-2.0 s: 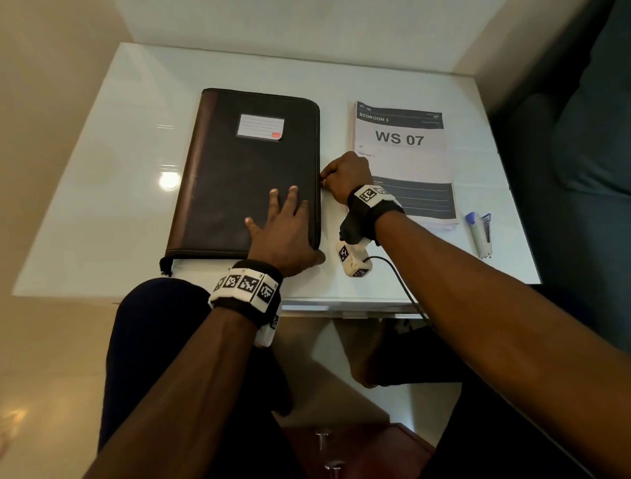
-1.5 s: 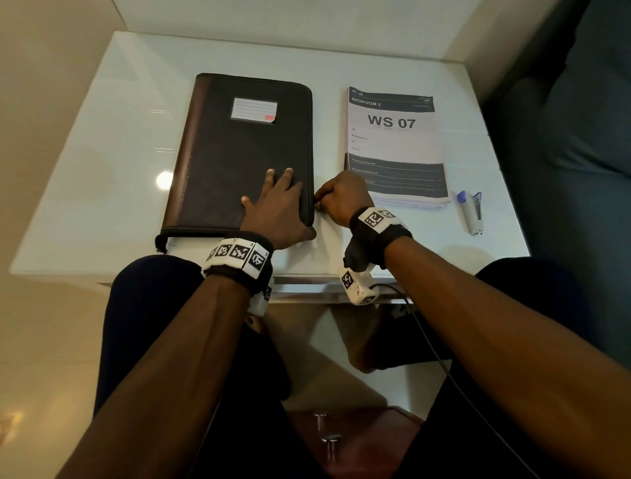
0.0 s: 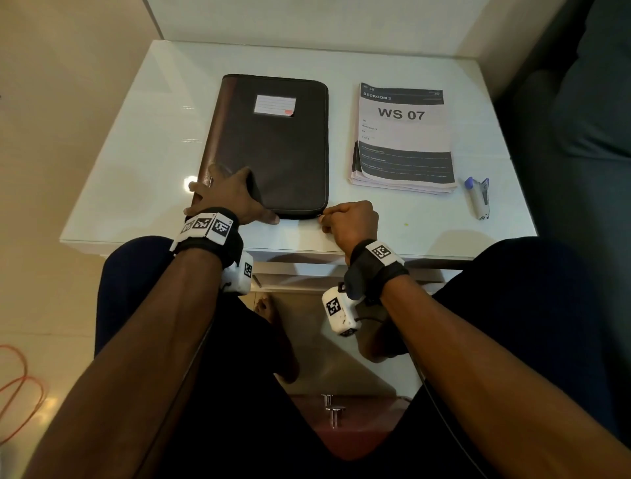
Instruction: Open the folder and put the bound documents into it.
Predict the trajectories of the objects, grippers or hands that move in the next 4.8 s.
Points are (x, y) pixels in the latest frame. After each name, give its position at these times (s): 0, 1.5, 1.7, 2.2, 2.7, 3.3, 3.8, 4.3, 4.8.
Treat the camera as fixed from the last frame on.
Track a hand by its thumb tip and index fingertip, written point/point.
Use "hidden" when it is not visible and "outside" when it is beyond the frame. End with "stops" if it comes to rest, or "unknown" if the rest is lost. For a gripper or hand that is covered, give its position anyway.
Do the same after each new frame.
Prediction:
black zip folder with clear sleeves: (269, 143) (260, 141) (264, 141) (271, 141) (285, 144) (203, 124) (180, 136) (197, 157) (209, 156)
left hand: (278, 227)/(252, 187) (246, 208)/(230, 178) (251, 213)/(232, 175) (252, 215)/(235, 180) (264, 219)/(249, 186) (236, 171)/(226, 117) (116, 175)/(109, 145) (114, 219)/(115, 204) (152, 175)/(147, 184)
right hand: (326, 216)/(323, 216) (272, 208)/(271, 224) (322, 199)/(327, 210) (331, 195)/(336, 202) (344, 198)/(353, 200) (207, 82)/(231, 71) (190, 157)/(195, 142) (194, 177)/(202, 171) (207, 183)/(212, 170)

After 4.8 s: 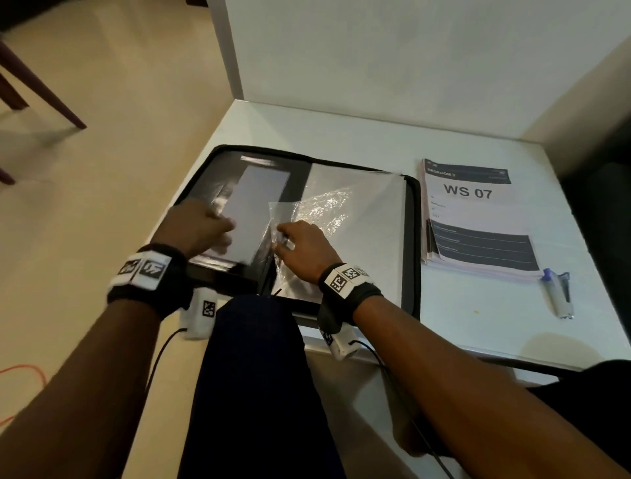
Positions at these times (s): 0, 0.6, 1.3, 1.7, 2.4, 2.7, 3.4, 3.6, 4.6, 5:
black zip folder with clear sleeves: (293, 225) (311, 226) (316, 225) (302, 227) (307, 226) (310, 221) (310, 221) (310, 221) (310, 221) (299, 226)
WS 07 bound document: (475, 213) (475, 213) (475, 213) (475, 213) (484, 216) (484, 213) (488, 207) (507, 189) (526, 112) (474, 112)
left hand: (228, 231)/(220, 238) (341, 221)/(335, 219) (371, 226)/(371, 220) (349, 180)/(357, 171) (353, 187)/(356, 171) (400, 168)/(402, 156) (456, 178)/(462, 168) (469, 157)/(476, 146) (397, 137)/(392, 142) (344, 190)/(354, 172)
right hand: (276, 243)/(280, 228) (374, 221)/(367, 232) (392, 246)/(394, 240) (439, 194)/(439, 199) (506, 201)/(527, 201) (518, 192)/(528, 188) (527, 188)/(533, 182) (545, 173)/(544, 162) (533, 133)/(554, 118) (479, 128)/(495, 130)

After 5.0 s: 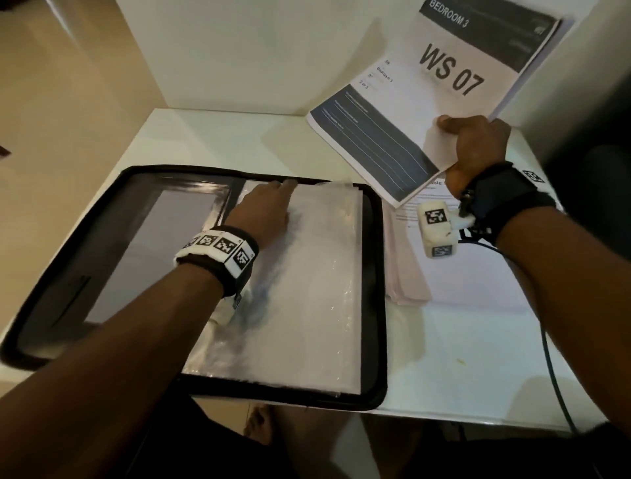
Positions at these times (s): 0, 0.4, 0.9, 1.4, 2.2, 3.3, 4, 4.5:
WS 07 bound document: (429, 99) (372, 81) (348, 72) (363, 73) (352, 75) (314, 122) (302, 124) (310, 130)
left hand: (282, 213)/(293, 187) (297, 198)/(302, 196) (296, 179)/(301, 173) (298, 187)/(303, 188) (297, 191)/(306, 191) (240, 179)/(242, 177) (303, 183)/(290, 188) (336, 183)/(328, 187)
right hand: (437, 118)/(458, 119) (382, 99)/(398, 99) (367, 90)/(382, 84) (380, 90)/(397, 84) (367, 94)/(377, 85) (336, 122)/(347, 105) (320, 122)/(336, 109) (328, 131)/(343, 114)

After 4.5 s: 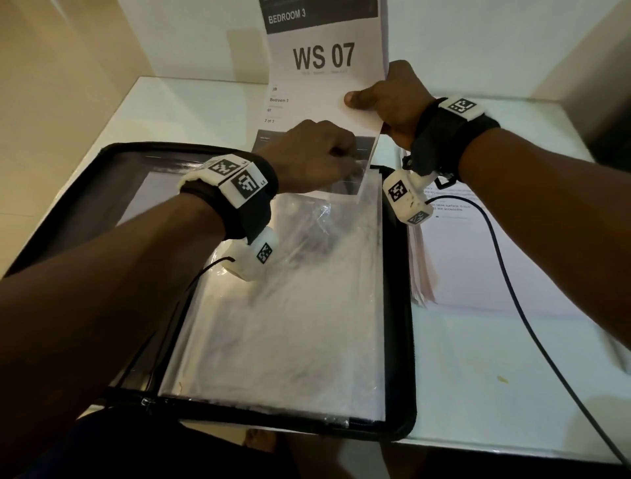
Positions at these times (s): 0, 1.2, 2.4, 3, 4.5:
black zip folder with clear sleeves: (197, 277) (201, 274) (204, 264) (203, 264) (211, 267)
WS 07 bound document: (322, 99) (314, 178) (295, 247) (287, 274) (133, 251)
left hand: (355, 163)/(345, 169) (320, 161)/(312, 165) (291, 160)/(290, 161) (294, 156)/(295, 153) (11, 309)/(7, 284)
right hand: (344, 99)/(361, 80) (352, 143)/(347, 139) (311, 144)/(319, 150) (311, 158)/(310, 164) (54, 230)/(91, 264)

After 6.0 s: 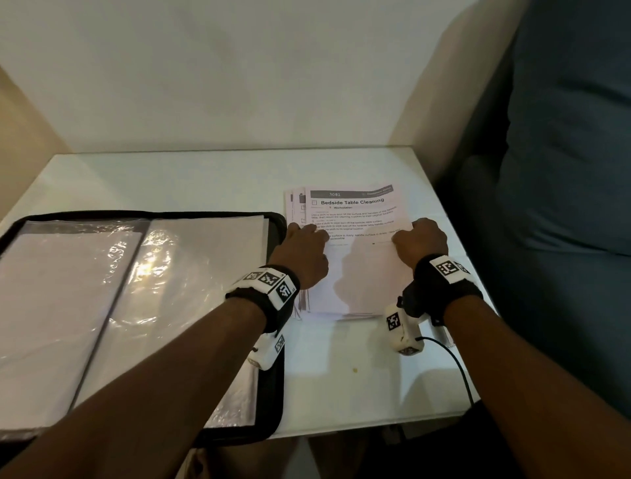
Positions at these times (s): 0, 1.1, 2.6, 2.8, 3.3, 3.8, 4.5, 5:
black zip folder with clear sleeves: (113, 311) (113, 311) (102, 325) (103, 324) (100, 326) (114, 322) stops
Bedside Table Cleaning bound document: (358, 249) (341, 186) (217, 107) (189, 111) (170, 144) (183, 151) (184, 164) (179, 162)
left hand: (322, 255)/(323, 237) (286, 212)/(287, 187) (201, 256)/(204, 223) (184, 224)/(190, 223) (174, 228)/(179, 214) (140, 223)/(147, 211) (141, 218)/(153, 209) (171, 219)/(175, 223)
right hand: (400, 235)/(409, 231) (378, 223)/(375, 200) (247, 125)/(266, 126) (223, 127)/(237, 124) (214, 141)/(216, 136) (224, 150)/(240, 140) (215, 158)/(236, 147) (214, 159)/(223, 148)

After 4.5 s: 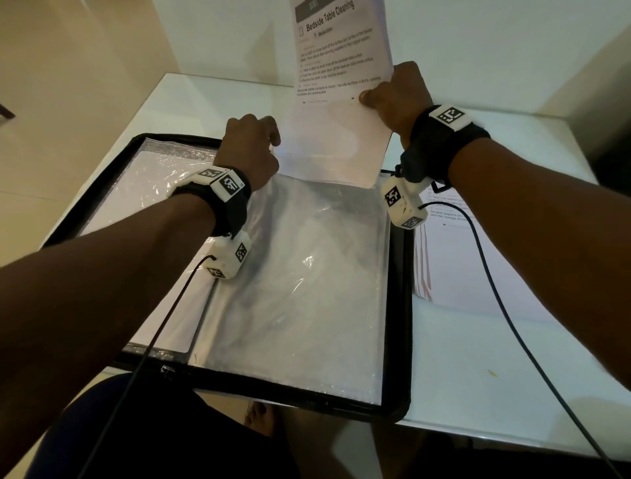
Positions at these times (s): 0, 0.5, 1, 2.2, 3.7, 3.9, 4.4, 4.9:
black zip folder with clear sleeves: (223, 262) (226, 261) (227, 259) (227, 254) (230, 253) (231, 254) (214, 273) (144, 353)
Bedside Table Cleaning bound document: (337, 94) (339, 88) (347, 97) (331, 169) (300, 269) (300, 268) (297, 261) (219, 239)
left hand: (262, 153)/(273, 146) (292, 160)/(292, 166) (275, 161)/(274, 163) (327, 173)/(326, 173) (308, 158)/(309, 155) (306, 157)/(307, 155) (274, 153)/(267, 146) (174, 170)/(224, 204)
right hand: (358, 94)/(373, 87) (359, 96)/(366, 84) (371, 108)/(373, 89) (363, 121)/(362, 117) (325, 164)/(327, 174) (330, 168)/(331, 167) (386, 181)/(346, 198) (261, 213)/(228, 222)

